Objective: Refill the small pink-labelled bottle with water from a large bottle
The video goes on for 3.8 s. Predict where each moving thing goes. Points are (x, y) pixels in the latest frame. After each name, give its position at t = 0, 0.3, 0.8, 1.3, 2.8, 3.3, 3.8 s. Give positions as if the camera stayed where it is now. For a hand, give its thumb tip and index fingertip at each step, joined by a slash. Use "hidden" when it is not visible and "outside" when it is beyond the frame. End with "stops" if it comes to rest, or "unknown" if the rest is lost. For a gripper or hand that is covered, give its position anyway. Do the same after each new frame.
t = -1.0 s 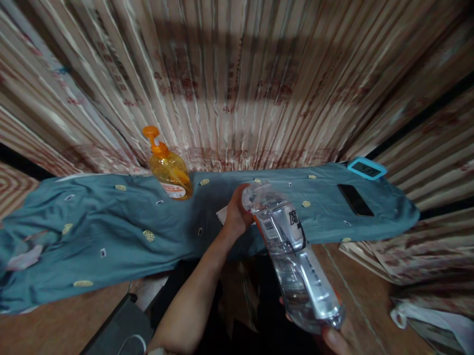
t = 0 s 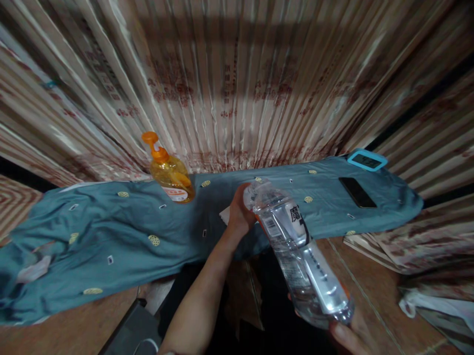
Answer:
right hand: (334, 316)/(317, 274) (336, 317)/(318, 275) (335, 316)/(315, 274) (333, 317)/(312, 275) (329, 321)/(307, 291) (339, 319)/(311, 284) (342, 316)/(318, 279)

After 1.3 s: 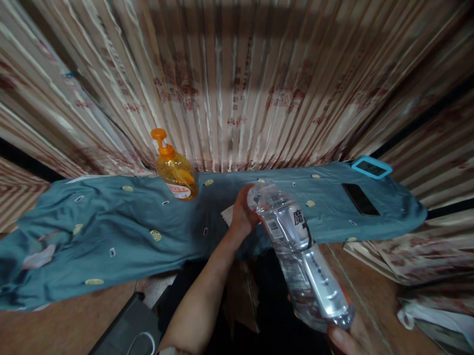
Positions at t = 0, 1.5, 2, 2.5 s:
right hand: (333, 321)/(313, 278) (328, 325)/(306, 294) (338, 324)/(311, 287) (342, 321)/(318, 283)

